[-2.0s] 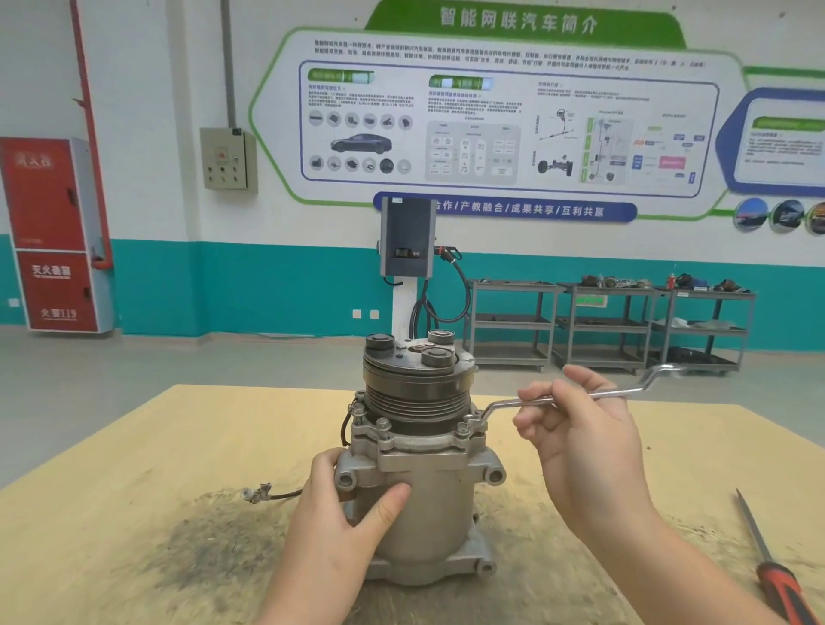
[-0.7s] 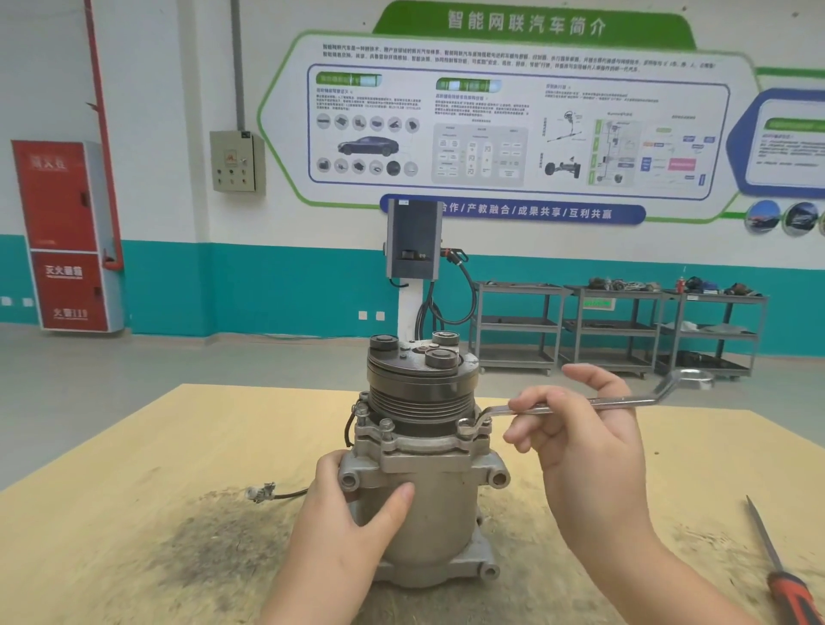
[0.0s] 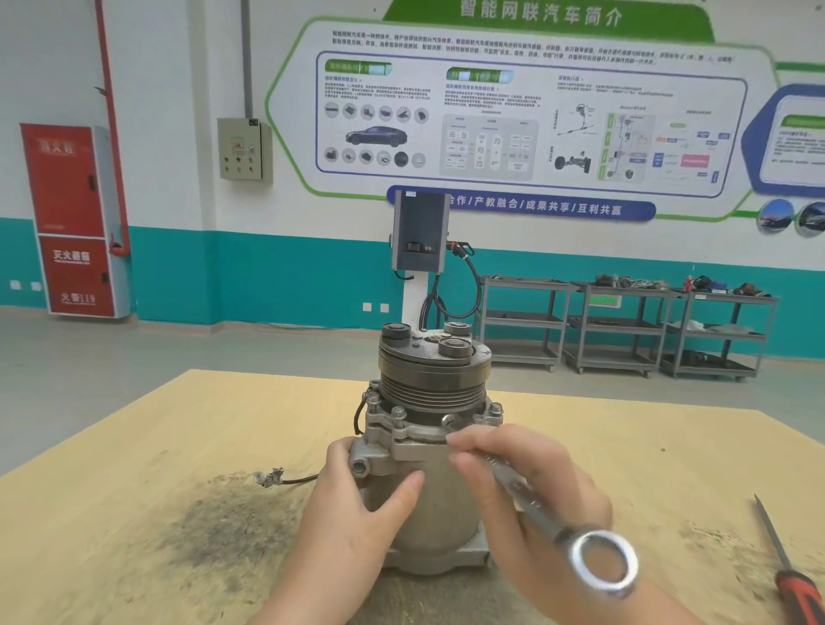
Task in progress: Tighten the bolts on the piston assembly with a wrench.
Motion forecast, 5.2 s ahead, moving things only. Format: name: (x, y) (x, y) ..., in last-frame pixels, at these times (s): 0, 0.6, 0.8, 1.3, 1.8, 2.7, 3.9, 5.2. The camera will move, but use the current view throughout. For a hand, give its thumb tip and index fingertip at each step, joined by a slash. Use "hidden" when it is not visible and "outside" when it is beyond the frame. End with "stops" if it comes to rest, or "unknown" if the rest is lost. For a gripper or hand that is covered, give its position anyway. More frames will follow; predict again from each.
silver offset ring wrench: (523, 496) (574, 400) (609, 441) (617, 393) (619, 435) (586, 402) (610, 433) (487, 515)
right hand: (465, 454)/(473, 428) (562, 388)/(577, 376) (552, 397)/(561, 397) (577, 373)/(593, 362) (574, 392)/(576, 401) (564, 391)/(585, 384) (533, 400)/(522, 406) (458, 457)/(450, 452)

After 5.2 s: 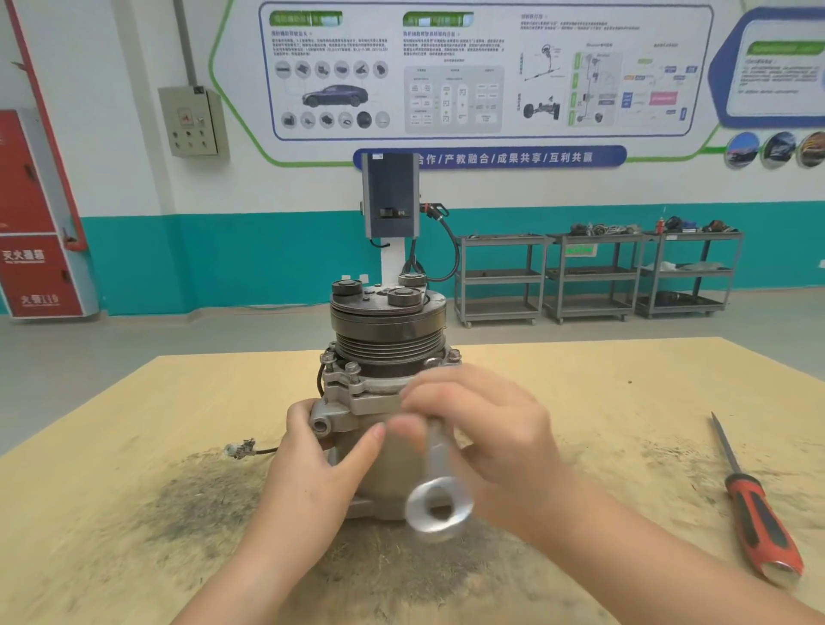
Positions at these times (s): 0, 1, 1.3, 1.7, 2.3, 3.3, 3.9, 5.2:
silver offset ring wrench: (438, 454) (534, 329) (508, 342) (535, 341) (571, 336) (530, 455) (540, 347) (540, 356)
right hand: (403, 400)/(403, 399) (519, 323)/(508, 310) (500, 335)/(498, 327) (520, 333)/(515, 321) (502, 294)/(494, 285) (461, 366)/(437, 376) (511, 332)/(505, 310) (523, 345)/(523, 331)

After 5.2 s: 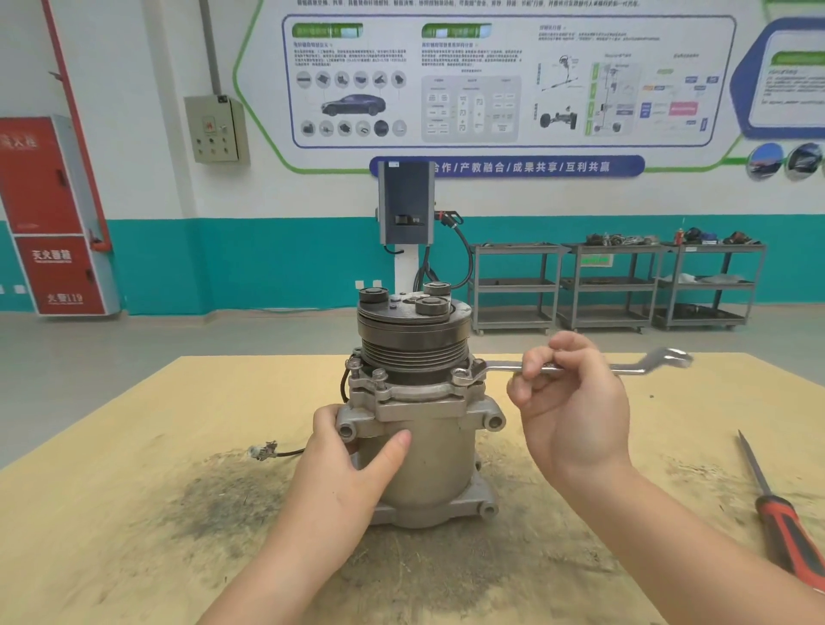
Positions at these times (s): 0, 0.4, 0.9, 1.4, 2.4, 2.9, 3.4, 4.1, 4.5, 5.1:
silver offset ring wrench: (567, 369) (481, 449) (558, 359) (545, 457) (521, 469) (567, 361) (413, 446) (567, 359) (423, 461) (560, 355)
right hand: (549, 357)/(550, 343) (441, 389)/(425, 374) (545, 351)/(546, 333) (466, 375)/(463, 360) (454, 384)/(447, 372) (534, 353)/(540, 334) (413, 418)/(409, 407) (556, 353)/(560, 342) (416, 417)/(418, 407) (548, 348)/(552, 334)

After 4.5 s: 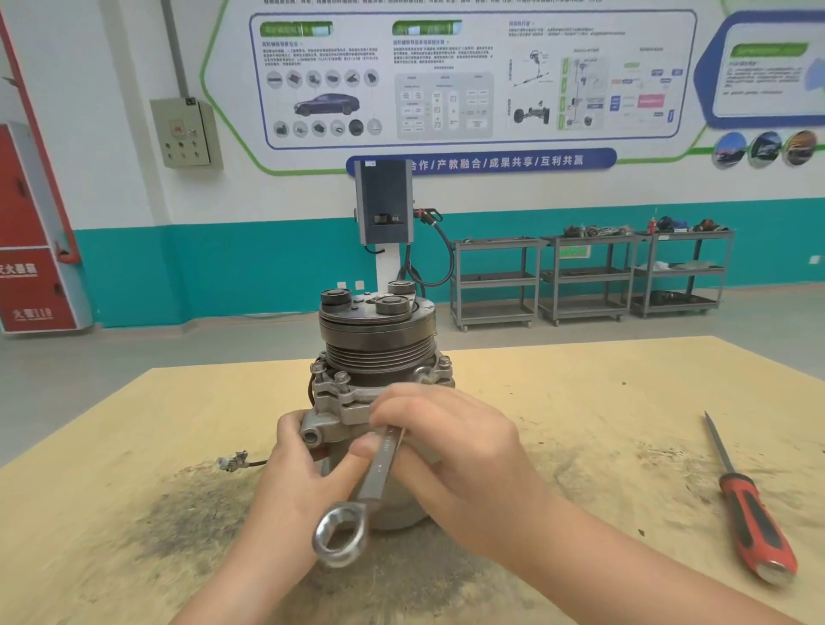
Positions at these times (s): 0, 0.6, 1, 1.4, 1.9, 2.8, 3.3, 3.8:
silver offset ring wrench: (382, 464) (523, 348) (453, 455) (554, 331) (549, 363) (512, 338) (475, 448) (570, 357)
metal compressor (piston assembly) with pulley: (379, 399) (383, 410) (384, 411) (383, 409) (384, 410) (383, 410) (380, 409) (396, 421)
left hand: (378, 433)/(333, 420) (369, 430)/(333, 420) (372, 430)/(332, 422) (371, 430)/(333, 421) (371, 430)/(334, 423) (372, 431)/(336, 422) (377, 431)/(338, 421) (495, 490)/(392, 425)
right hand: (370, 420)/(377, 409) (510, 342)/(513, 327) (397, 406)/(397, 400) (515, 312)/(514, 298) (519, 335)/(511, 336) (507, 324)/(513, 311) (431, 394)/(422, 387) (557, 337)/(583, 322)

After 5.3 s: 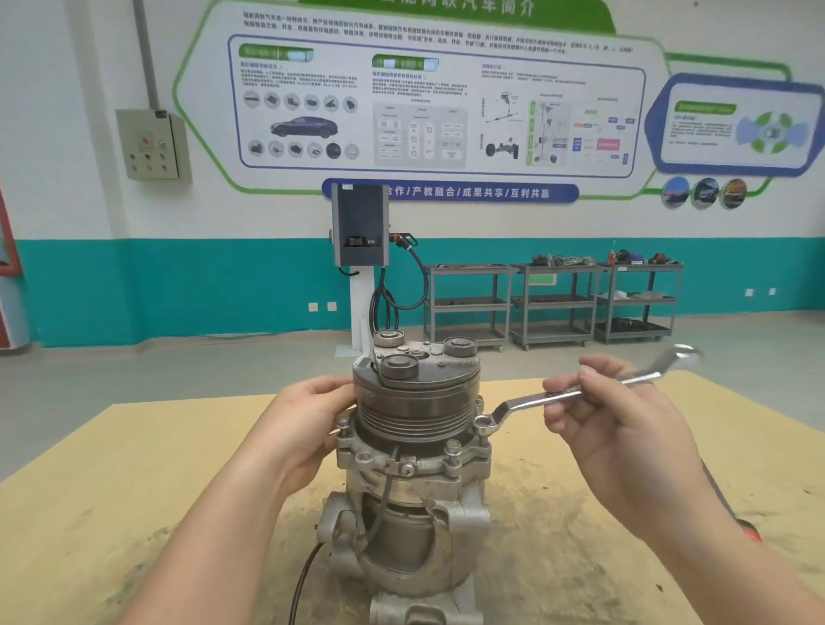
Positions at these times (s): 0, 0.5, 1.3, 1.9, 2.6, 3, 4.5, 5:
silver offset ring wrench: (583, 390) (620, 498) (584, 373) (623, 400) (621, 380) (570, 381) (615, 395) (627, 415)
left hand: (367, 390)/(377, 392) (367, 386)/(386, 391) (361, 391)/(375, 394) (363, 386)/(383, 395) (357, 386)/(370, 386) (355, 379)/(376, 380) stops
right hand: (579, 371)/(583, 362) (562, 472)/(575, 458) (585, 364)/(572, 363) (613, 380)/(604, 390) (612, 367)/(602, 360) (573, 369)/(558, 363) (609, 374)/(604, 371) (603, 385)/(589, 392)

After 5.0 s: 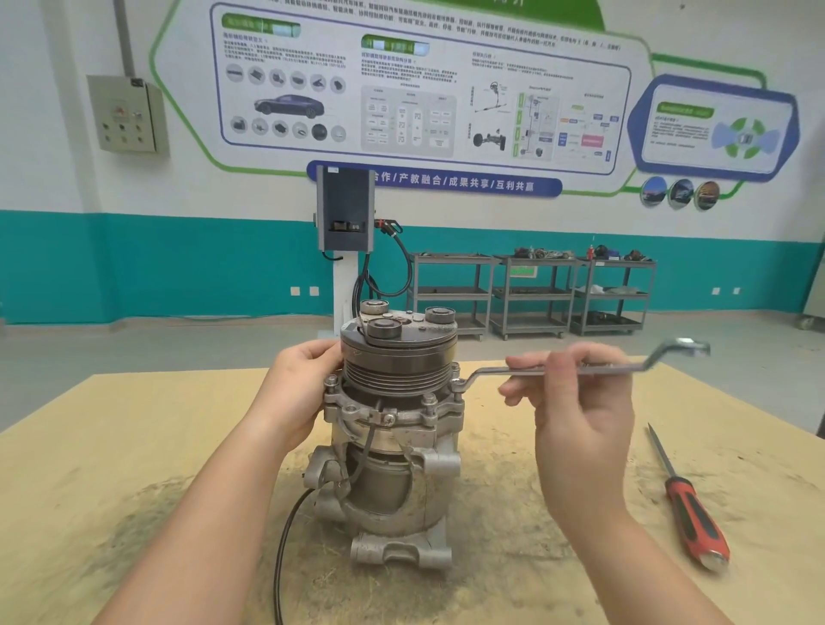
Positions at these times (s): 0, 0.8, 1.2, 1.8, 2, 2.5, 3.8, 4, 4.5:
silver offset ring wrench: (580, 370) (562, 363) (491, 463) (576, 364) (556, 365) (417, 501) (512, 461) (592, 377) (555, 372)
left hand: (346, 342)/(366, 352) (347, 346)/(362, 350) (353, 336)/(366, 356) (340, 348)/(370, 369) (344, 338)/(372, 367) (333, 340)/(348, 346) (346, 353)/(347, 350) (343, 350)/(352, 352) (339, 352)/(355, 353)
right hand: (562, 344)/(549, 351) (560, 346)/(539, 350) (445, 424)/(445, 418) (573, 345)/(549, 346) (552, 347)/(532, 350) (397, 465)/(412, 438) (455, 420)/(441, 418) (579, 344)/(541, 354) (547, 358)/(553, 343)

